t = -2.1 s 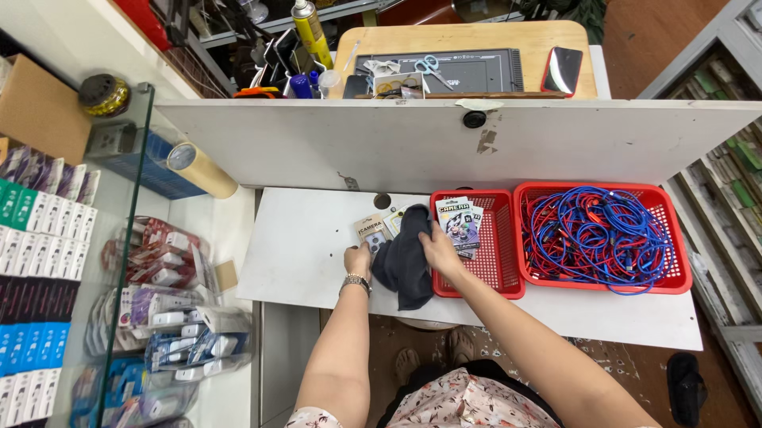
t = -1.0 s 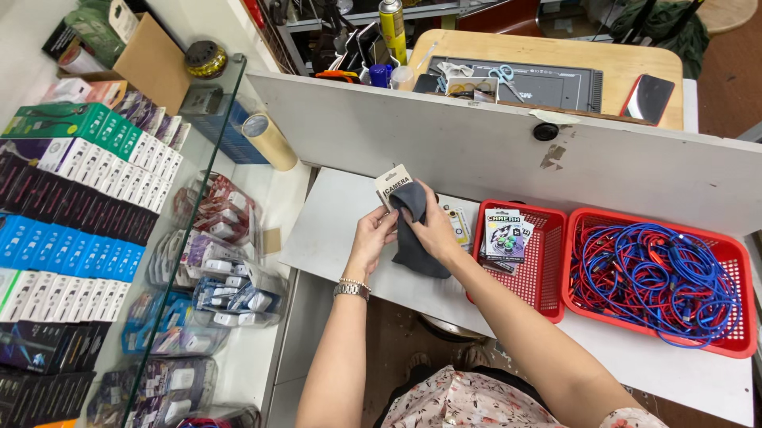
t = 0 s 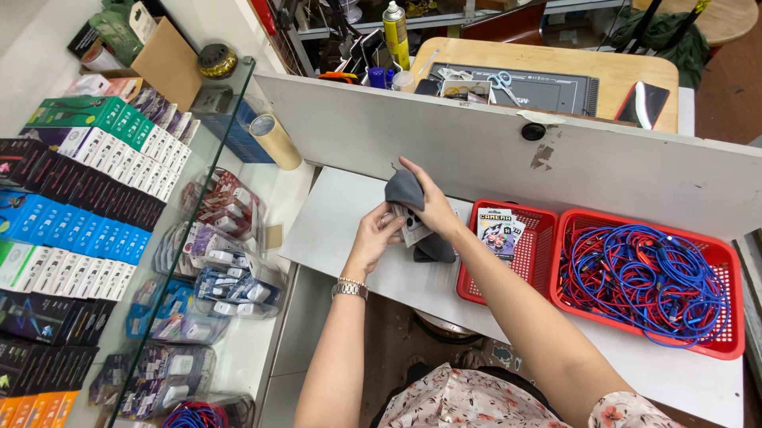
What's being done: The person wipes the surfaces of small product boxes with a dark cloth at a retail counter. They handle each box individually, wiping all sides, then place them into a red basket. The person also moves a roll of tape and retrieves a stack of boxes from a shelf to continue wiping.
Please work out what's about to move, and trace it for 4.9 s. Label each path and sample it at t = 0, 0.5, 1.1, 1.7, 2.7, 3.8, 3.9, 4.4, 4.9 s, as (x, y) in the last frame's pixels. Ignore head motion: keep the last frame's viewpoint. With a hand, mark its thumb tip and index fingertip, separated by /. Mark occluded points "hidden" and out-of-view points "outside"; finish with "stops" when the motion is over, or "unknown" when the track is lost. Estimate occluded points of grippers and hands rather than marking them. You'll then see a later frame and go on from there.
dark gray cloth: (408, 196) (436, 209) (428, 226) (435, 223) (404, 242) (435, 210) (427, 202) (419, 206) (423, 233)
beige camera lens protector box: (410, 221) (401, 207) (407, 223) (403, 209) (378, 186) (390, 196) (398, 199) (389, 190) (371, 184)
left hand: (404, 218)/(402, 198) (388, 217)/(384, 196) (395, 221)/(393, 201) (389, 215)/(387, 193) (362, 197)/(367, 185) (381, 207)/(379, 194) (389, 210)/(386, 193) (382, 205)/(377, 188) (353, 195)/(357, 184)
right hand: (400, 197)/(403, 160) (442, 164)/(430, 160) (398, 204)/(389, 187) (425, 184)/(419, 175) (429, 219)/(426, 219) (427, 178)/(441, 170) (421, 178)/(431, 171) (412, 201)/(424, 182) (423, 224)/(427, 203)

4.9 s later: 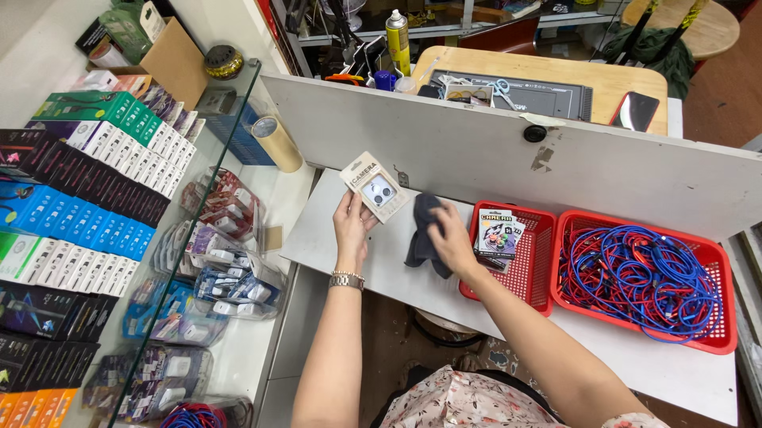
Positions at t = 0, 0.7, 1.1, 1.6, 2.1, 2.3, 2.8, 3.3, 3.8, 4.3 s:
dark gray cloth: (425, 234) (421, 209) (418, 204) (407, 192) (405, 198) (381, 208) (396, 222) (405, 216) (404, 206) (407, 217)
beige camera lens protector box: (374, 187) (392, 212) (389, 212) (389, 217) (378, 204) (364, 187) (368, 193) (377, 196) (394, 196) hidden
left hand: (357, 197)/(360, 187) (362, 200)/(392, 191) (360, 201)/(392, 194) (365, 202)/(391, 199) (355, 192)/(382, 189) (353, 189)/(382, 184) (343, 178)/(380, 173) (346, 181)/(376, 177) (374, 178)/(396, 177) (377, 182)/(387, 177)
right hand: (425, 225)/(428, 205) (417, 201)/(423, 185) (410, 203)/(415, 184) (414, 196)/(411, 182) (404, 188)/(408, 174) (381, 208)/(386, 191) (391, 215)/(394, 197) (403, 220)/(408, 198) (397, 184)/(402, 171) (406, 198)/(413, 185)

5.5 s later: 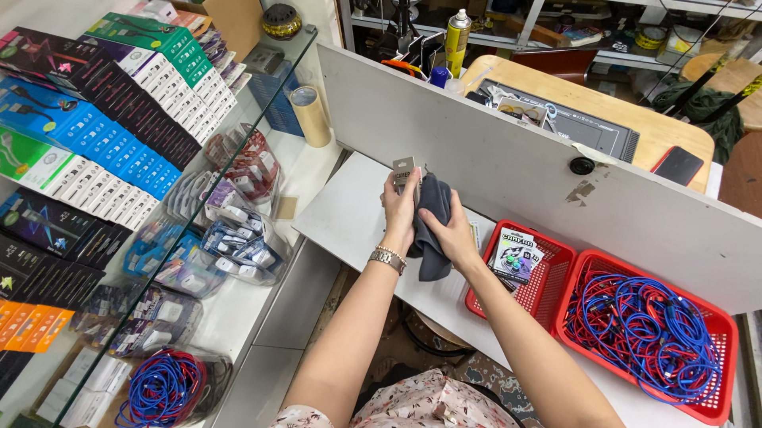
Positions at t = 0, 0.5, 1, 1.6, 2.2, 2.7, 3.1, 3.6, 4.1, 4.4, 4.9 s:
dark gray cloth: (432, 224) (453, 224) (421, 261) (412, 239) (412, 239) (412, 239) (412, 239) (403, 262) (418, 202) (429, 218) (468, 233)
beige camera lens protector box: (406, 178) (413, 195) (440, 203) (491, 217) (522, 256) stops
yellow and white lens protector box: (474, 234) (474, 234) (474, 234) (474, 234) (474, 234) (461, 243) (458, 226) (392, 201) (396, 197) (415, 196) (425, 201)
left hand: (415, 170)/(397, 171) (404, 193)/(406, 186) (426, 211)/(439, 188) (500, 240)/(521, 219) (488, 253)/(487, 244) (448, 239)/(452, 241) (451, 230)/(449, 222) (385, 207)/(387, 197) (398, 208)/(407, 202) (409, 208)/(419, 204) (407, 199)/(416, 192)
right hand: (423, 208)/(434, 189) (447, 199)/(469, 186) (426, 233)/(441, 214) (511, 224)/(493, 212) (532, 259)/(559, 242) (469, 223)/(470, 229) (477, 212)/(472, 218) (399, 281)/(397, 248) (424, 202)/(427, 185) (435, 219)/(434, 201) (486, 215)/(481, 208)

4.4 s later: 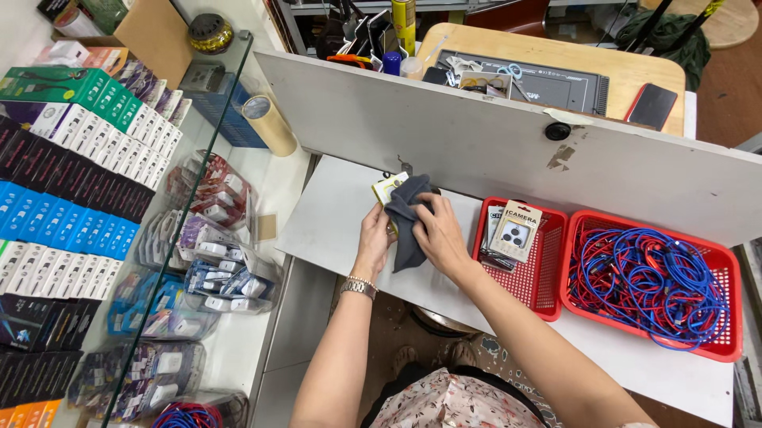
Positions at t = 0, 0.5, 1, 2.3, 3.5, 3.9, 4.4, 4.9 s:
dark gray cloth: (408, 219) (453, 223) (438, 219) (424, 239) (438, 246) (438, 246) (432, 241) (436, 232)
yellow and white lens protector box: (391, 195) (401, 199) (409, 213) (371, 213) (560, 239) (564, 247) stops
left hand: (388, 207)/(398, 200) (383, 200)/(391, 190) (396, 209)/(404, 198) (378, 193)/(341, 199) (527, 246)/(535, 236) (515, 221)/(519, 213) (410, 243)/(391, 236) (391, 228)/(392, 228)
right hand: (416, 217)/(410, 199) (467, 199)/(461, 192) (436, 184)/(450, 169) (428, 220)/(433, 205) (573, 242)/(581, 240) (553, 200)/(562, 184) (439, 218)/(438, 203) (410, 215)/(408, 202)

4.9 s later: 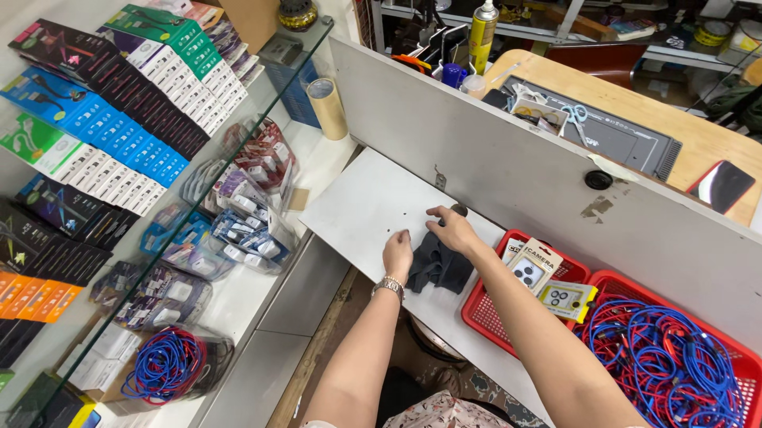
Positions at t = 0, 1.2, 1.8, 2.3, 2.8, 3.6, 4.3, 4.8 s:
tall roll of tape: (327, 108) (327, 108) (322, 123) (335, 128) (409, 151) (414, 168) stops
left hand: (406, 231)/(408, 232) (315, 118)/(309, 114) (317, 130)/(310, 123) (322, 142)/(308, 118) (391, 162)/(387, 139) (314, 158)/(306, 148) (314, 135)/(317, 139) (305, 123)/(318, 122)
right hand: (427, 223)/(429, 211) (322, 116)/(342, 102) (314, 133)/(333, 109) (324, 139)/(342, 119) (396, 158)/(425, 142) (343, 154)/(339, 156) (344, 125)/(343, 131) (338, 109)/(329, 116)

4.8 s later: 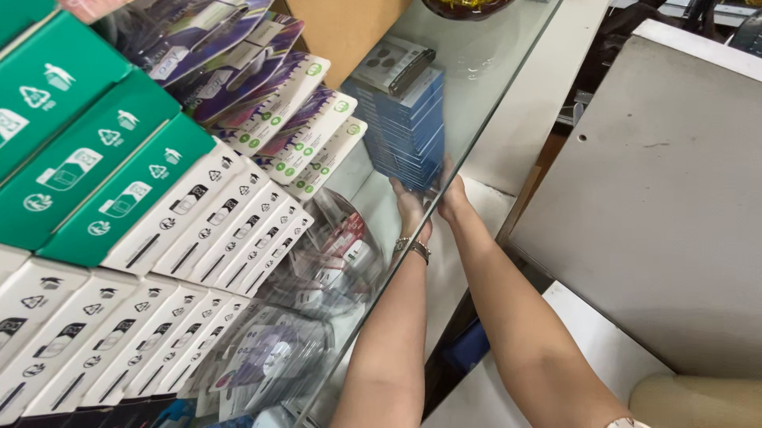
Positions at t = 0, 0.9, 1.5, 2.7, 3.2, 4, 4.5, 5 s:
stack of blue and white boxes: (401, 119) (398, 173) (431, 251) (494, 284) (543, 283) hidden hidden hidden
left hand: (390, 180)/(407, 174) (383, 228)/(396, 225) (378, 256)/(401, 258) (419, 261)/(432, 258) (427, 257)/(435, 256) (476, 386)/(486, 362) outside outside
right hand: (448, 157)/(427, 164) (446, 198)/(431, 215) (466, 231)/(454, 241) (487, 280)/(463, 273) (503, 284)/(473, 276) outside/(539, 410) outside outside

